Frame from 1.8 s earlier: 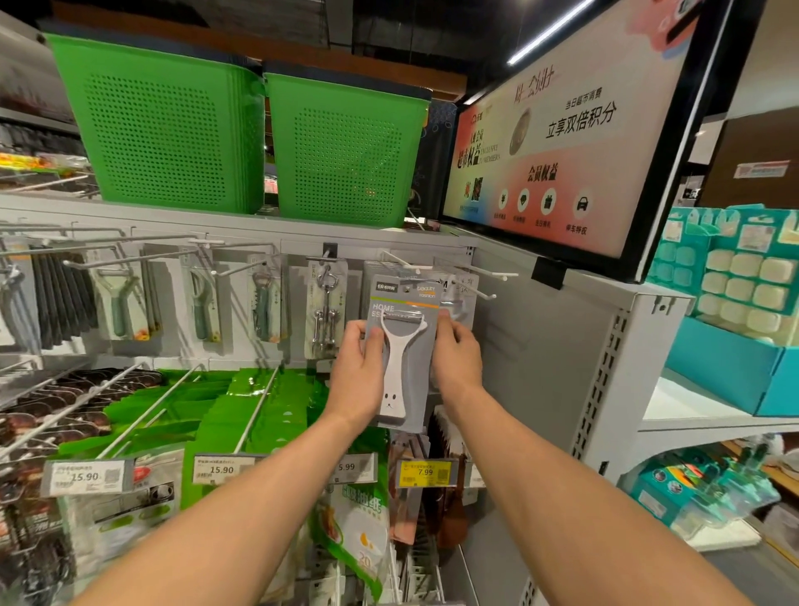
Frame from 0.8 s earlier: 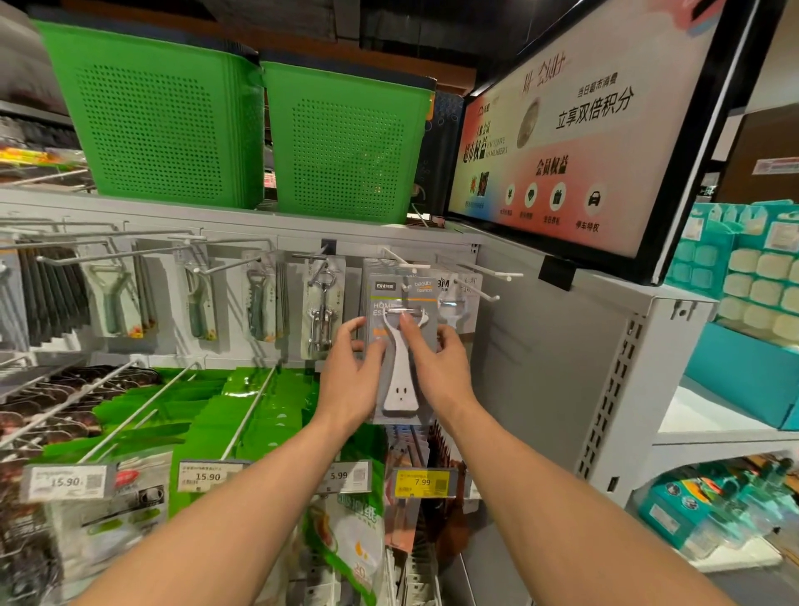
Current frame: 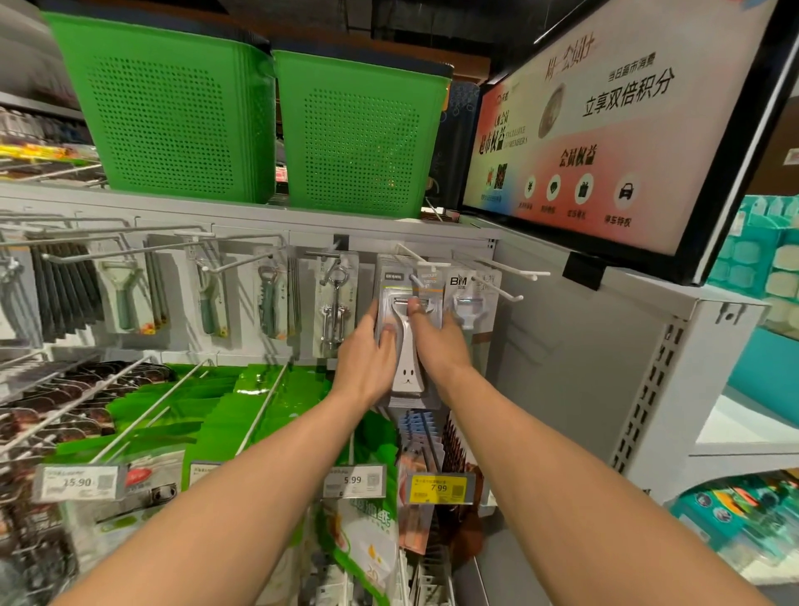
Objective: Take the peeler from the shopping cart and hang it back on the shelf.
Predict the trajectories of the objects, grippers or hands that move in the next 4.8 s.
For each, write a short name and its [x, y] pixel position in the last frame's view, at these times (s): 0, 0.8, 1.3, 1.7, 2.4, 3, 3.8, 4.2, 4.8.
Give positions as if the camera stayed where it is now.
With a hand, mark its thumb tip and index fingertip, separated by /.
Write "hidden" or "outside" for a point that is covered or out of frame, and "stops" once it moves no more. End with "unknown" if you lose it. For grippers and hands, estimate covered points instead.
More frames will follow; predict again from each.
left hand: [389, 318]/[378, 296] [558, 478]/[557, 480] outside outside outside outside outside outside outside
right hand: [415, 297]/[444, 306] [619, 477]/[594, 503] outside outside outside outside outside outside outside

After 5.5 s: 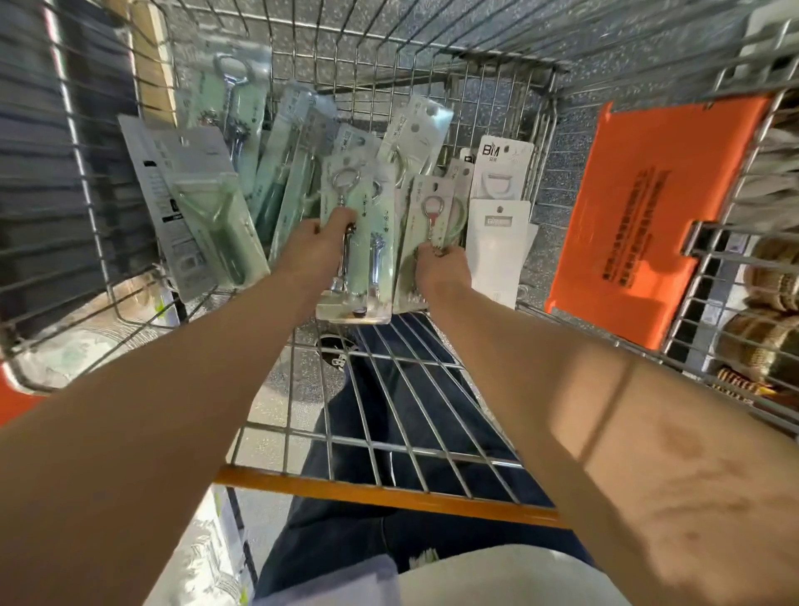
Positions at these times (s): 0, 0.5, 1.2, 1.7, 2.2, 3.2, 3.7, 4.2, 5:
packaged metal corkscrew: [342, 235] [343, 234] [323, 216] [65, 291] hidden hidden hidden hidden hidden
packaged metal corkscrew: [378, 250] [374, 246] [366, 227] [118, 383] hidden hidden hidden hidden hidden
packaged metal corkscrew: [426, 241] [417, 238] [409, 222] [226, 296] hidden hidden hidden hidden hidden
left hand: [353, 205]/[342, 221] [352, 208]/[341, 226] [329, 189]/[328, 211] unknown
right hand: [429, 244]/[439, 247] [394, 242]/[440, 228] [409, 188]/[442, 194] outside/[186, 140] unknown

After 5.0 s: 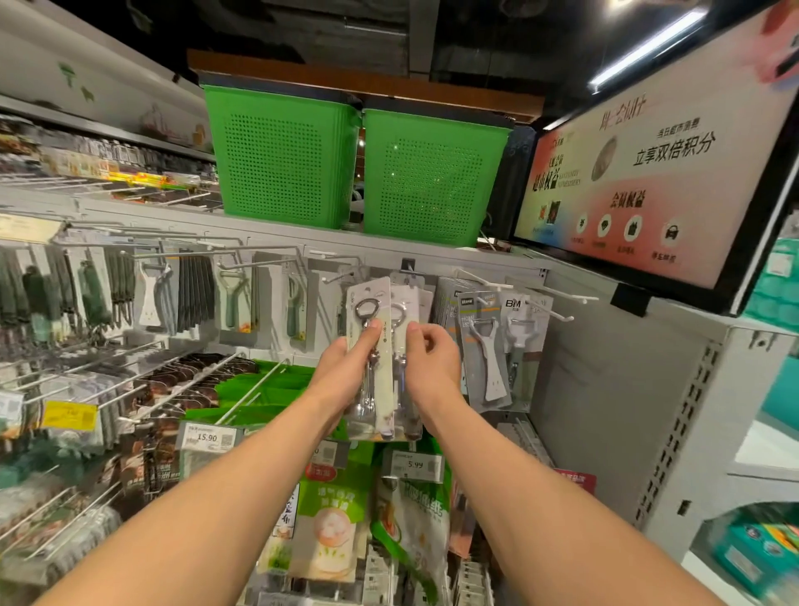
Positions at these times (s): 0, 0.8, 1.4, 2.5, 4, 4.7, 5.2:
white peeler in gray package: [486, 351] [486, 351] [486, 351] [486, 351] [486, 351] [483, 347] [468, 349]
packaged metal corkscrew: [367, 359] [370, 352] [396, 351] [400, 352] [401, 312] [399, 322] [399, 322]
left hand: [377, 313]/[352, 325] [385, 322]/[371, 327] [413, 336]/[399, 338] [384, 325]/[385, 327] [382, 313]/[376, 305] [445, 363]/[443, 360] [437, 358]/[441, 356]
right hand: [417, 322]/[407, 332] [428, 321]/[425, 332] [427, 310]/[428, 320] [404, 322]/[418, 327] [415, 308]/[426, 315] [495, 356]/[520, 355] [458, 356]/[492, 370]

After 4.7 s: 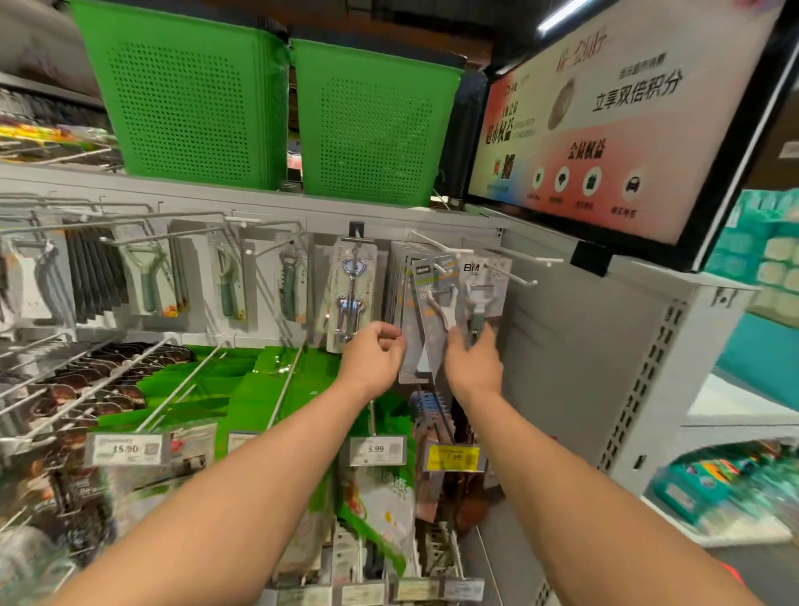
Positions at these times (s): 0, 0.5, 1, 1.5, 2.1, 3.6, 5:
left hand: [401, 339]/[399, 336] [393, 334]/[397, 331] [465, 350]/[463, 368] outside outside outside outside
right hand: [455, 327]/[481, 323] [416, 331]/[452, 342] [505, 373]/[512, 387] outside outside outside outside

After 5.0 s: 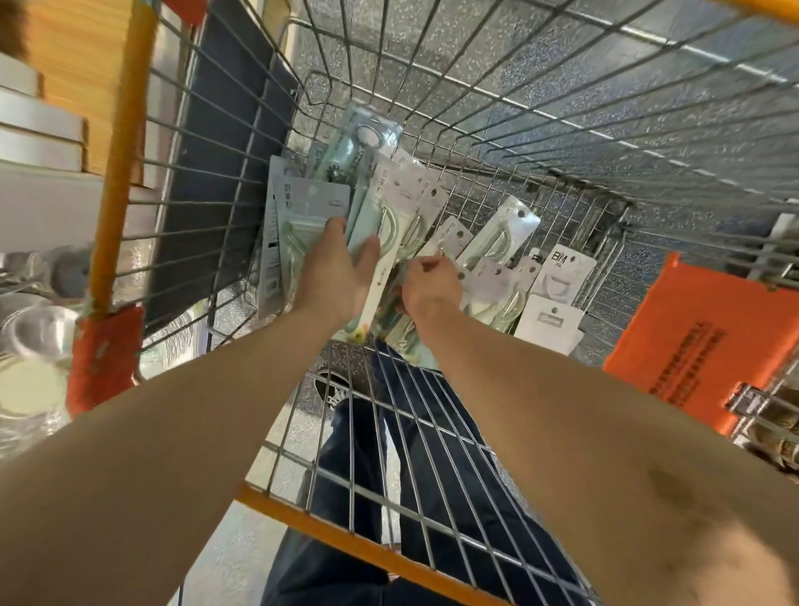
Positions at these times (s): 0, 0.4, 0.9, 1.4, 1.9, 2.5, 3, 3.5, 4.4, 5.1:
packaged green peeler: [377, 256] [365, 254] [372, 258] outside hidden hidden hidden hidden hidden hidden
packaged green peeler: [409, 231] [405, 229] [426, 246] [293, 501] hidden hidden hidden hidden hidden hidden
left hand: [374, 232]/[357, 230] [366, 229]/[347, 227] [336, 194]/[337, 203] unknown
right hand: [412, 255]/[413, 264] [399, 253]/[407, 260] [417, 236]/[441, 226] [274, 544]/[326, 446] unknown

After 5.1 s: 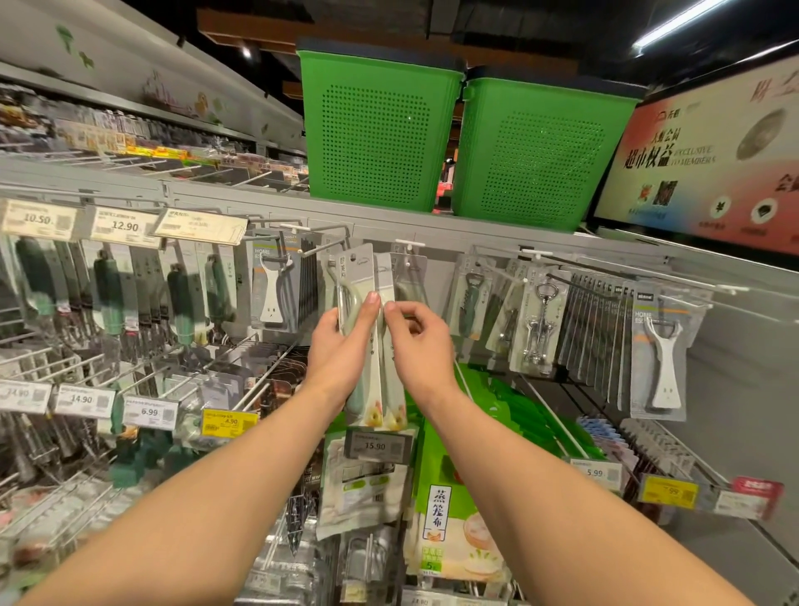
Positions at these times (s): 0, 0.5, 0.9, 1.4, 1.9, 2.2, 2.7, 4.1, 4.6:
packaged green peeler: [360, 337] [362, 336] [366, 337] [386, 339] [391, 334] [395, 328] [389, 327] [394, 307] [395, 302]
left hand: [374, 290]/[337, 299] [386, 296]/[363, 313] [393, 303]/[358, 302] [418, 320]/[385, 326] [382, 311]/[370, 313] [385, 311]/[377, 300] [388, 303]/[395, 301] [390, 283]/[400, 287] [391, 274]/[396, 282]
right hand: [391, 303]/[385, 309] [419, 310]/[409, 313] [423, 315]/[414, 317] [423, 313]/[414, 317] [421, 289]/[424, 294] [406, 298]/[412, 306] [406, 289]/[415, 296] [408, 271]/[400, 281] unknown

